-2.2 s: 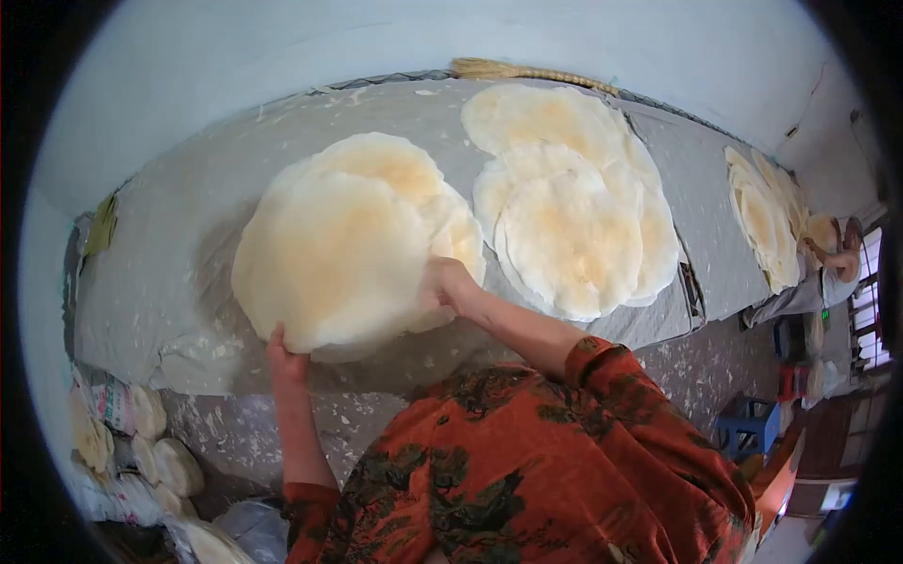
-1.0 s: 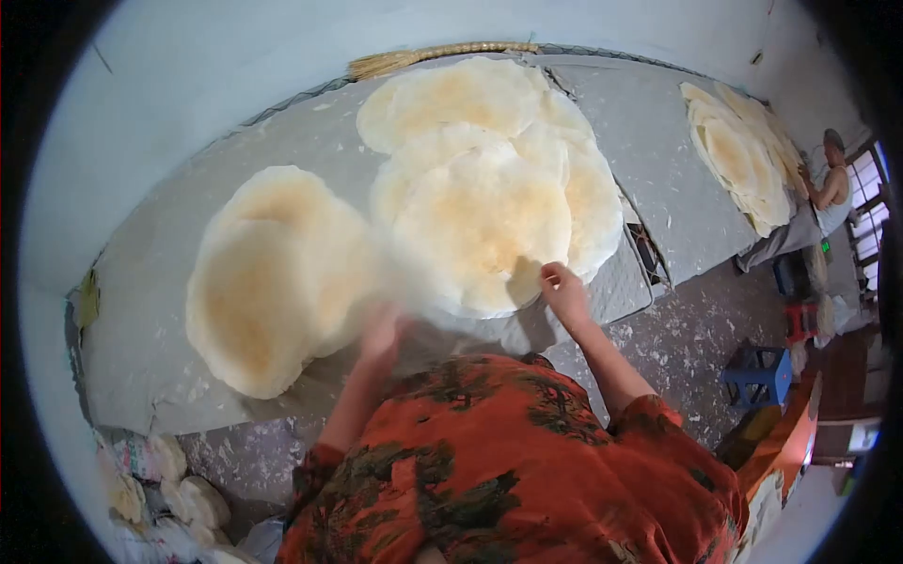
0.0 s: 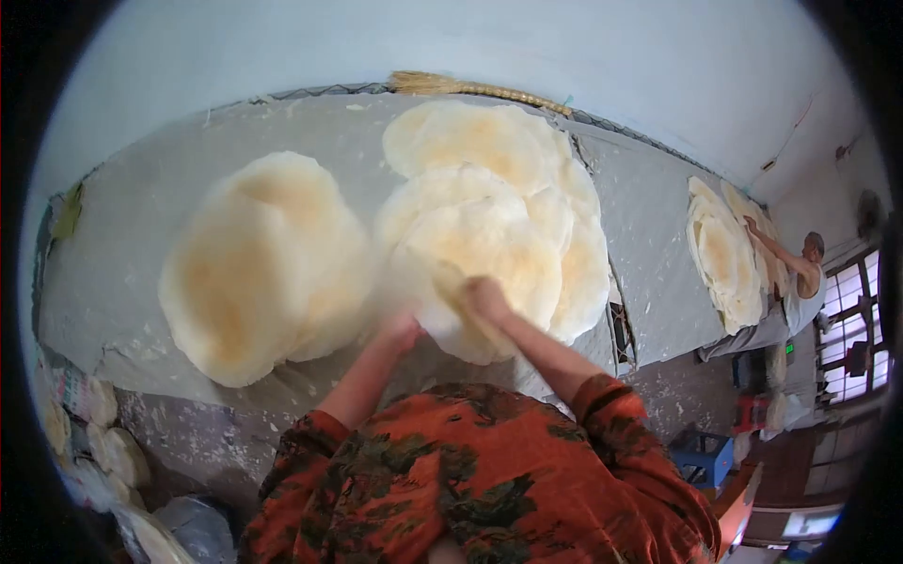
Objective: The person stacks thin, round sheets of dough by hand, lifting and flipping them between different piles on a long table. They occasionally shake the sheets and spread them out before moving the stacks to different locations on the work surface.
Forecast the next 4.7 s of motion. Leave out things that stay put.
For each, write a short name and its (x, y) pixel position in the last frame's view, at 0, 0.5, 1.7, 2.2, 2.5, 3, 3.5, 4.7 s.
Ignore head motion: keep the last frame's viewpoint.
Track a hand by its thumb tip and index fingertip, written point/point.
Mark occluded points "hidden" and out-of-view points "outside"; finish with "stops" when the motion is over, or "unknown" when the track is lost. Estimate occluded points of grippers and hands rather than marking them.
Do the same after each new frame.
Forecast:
round dough sheet: (477, 279) (468, 252) (467, 186) (274, 211) (279, 260) stops
round dough sheet: (473, 141) (473, 141) (473, 141) (473, 141) (473, 141) (473, 141) (470, 160) (468, 149)
left hand: (417, 304)/(421, 295) (432, 290)/(438, 282) (410, 241)/(413, 241) (167, 334)/(188, 314) (311, 314)/(293, 293) (432, 280)/(421, 261) stops
right hand: (464, 291)/(466, 290) (451, 305)/(455, 299) (471, 140)/(474, 145) (342, 268)/(312, 254) (421, 292)/(409, 273) (461, 193)/(465, 169) (474, 180)/(472, 165) (464, 145)/(465, 147)

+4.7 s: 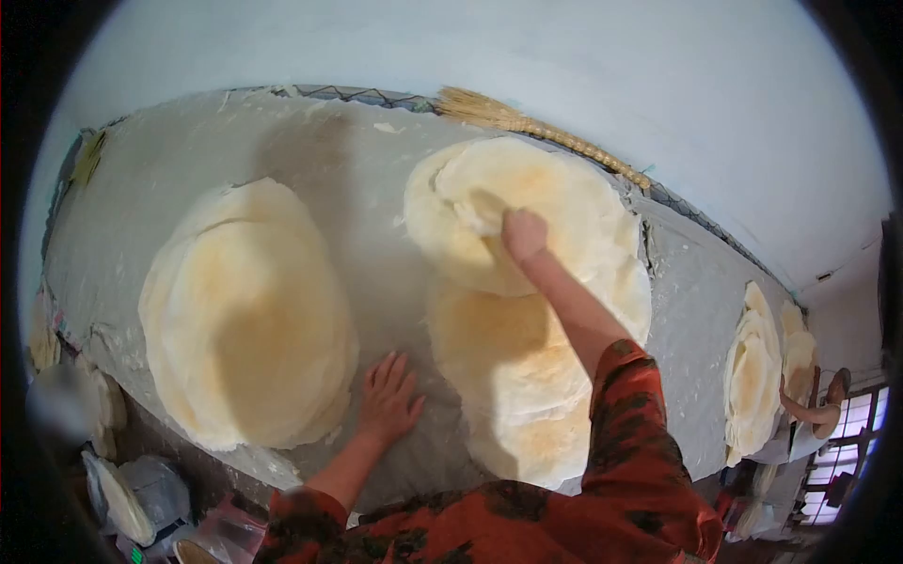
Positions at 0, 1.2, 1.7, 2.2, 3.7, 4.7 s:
round dough sheet: (515, 214) (480, 205) (425, 311) (255, 278) (250, 288) (250, 288)
round dough sheet: hidden hidden hidden (476, 410) (554, 270) (539, 432)
left hand: (420, 399)/(411, 376) (391, 393)/(397, 371) (268, 286)/(287, 269) (135, 303)/(152, 295) (431, 416)/(433, 400) (421, 430)/(424, 419)
right hand: (509, 223)/(509, 225) (530, 334)/(502, 311) (395, 455)/(371, 425) (265, 475)/(269, 444) (604, 276)/(609, 274) (609, 406)/(618, 399)

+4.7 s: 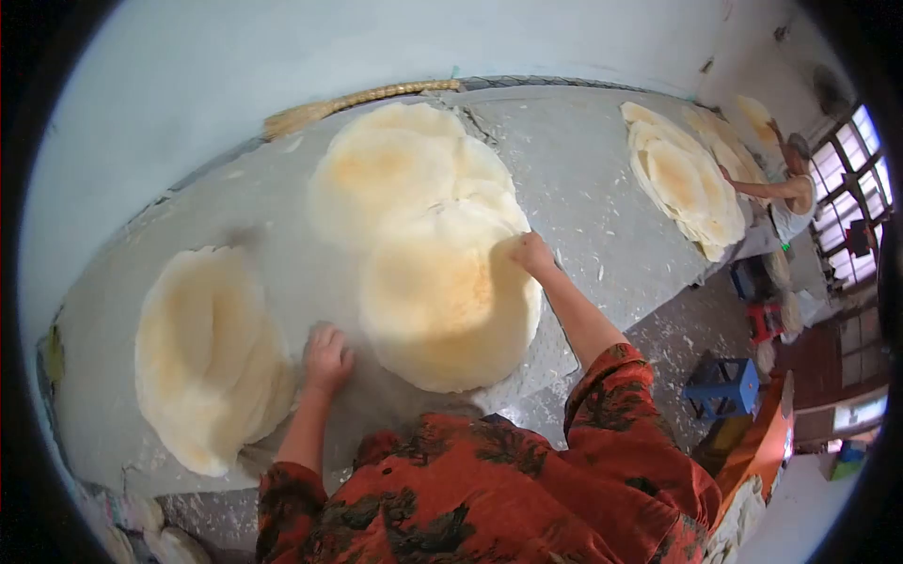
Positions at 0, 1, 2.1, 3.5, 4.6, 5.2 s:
round dough sheet: (449, 307) (465, 261) (202, 318) (201, 361) (201, 361) hidden
round dough sheet: hidden (381, 181) (381, 181) (402, 167) (293, 208) (197, 352)
left hand: (348, 355)/(344, 344) (396, 347)/(396, 343) (139, 395)/(139, 394) (344, 315)/(335, 301) (205, 264)/(194, 238) (189, 404)/(175, 406)
right hand: (509, 256)/(517, 247) (480, 329)/(473, 331) (469, 357)/(467, 361) (452, 211)/(435, 207) (523, 365)/(518, 359) (496, 276)/(496, 271)

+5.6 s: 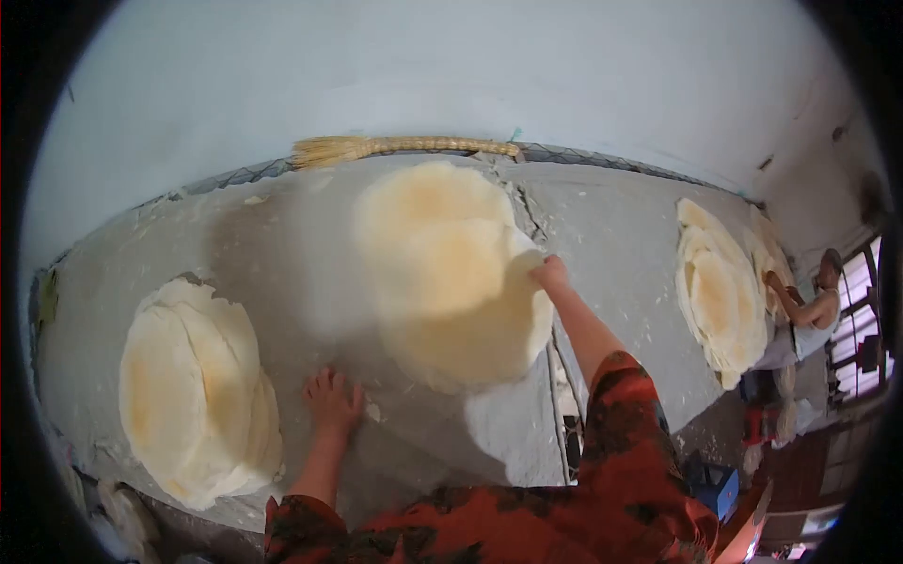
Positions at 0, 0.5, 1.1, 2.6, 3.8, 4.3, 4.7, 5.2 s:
round dough sheet: (463, 299) (473, 257) (443, 241) (168, 372) stops
left hand: (358, 393)/(340, 376) (362, 392)/(343, 377) (357, 391)/(337, 375) outside outside outside outside outside
right hand: (532, 274)/(545, 264) (515, 208)/(507, 196) (497, 198)/(502, 195) (249, 555)/(225, 542) (270, 529)/(240, 518) stops

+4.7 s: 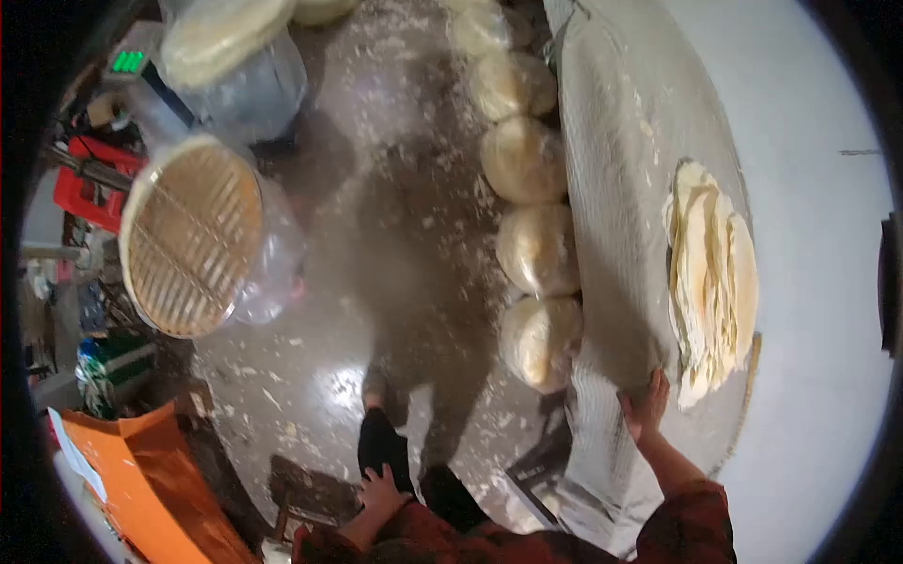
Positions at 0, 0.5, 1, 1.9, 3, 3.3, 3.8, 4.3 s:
left hand: (411, 498)/(383, 466) (408, 510)/(379, 481) (388, 524)/(374, 509) outside (410, 384)/(407, 374) (660, 312)/(647, 308) (701, 234)/(680, 237) (696, 220)/(685, 233)
right hand: (626, 398)/(658, 371) (627, 401)/(659, 372) (626, 487)/(656, 472) (613, 510)/(618, 504) (649, 434)/(640, 426) (690, 392)/(675, 377) (704, 357)/(695, 344) (714, 357)/(700, 339)

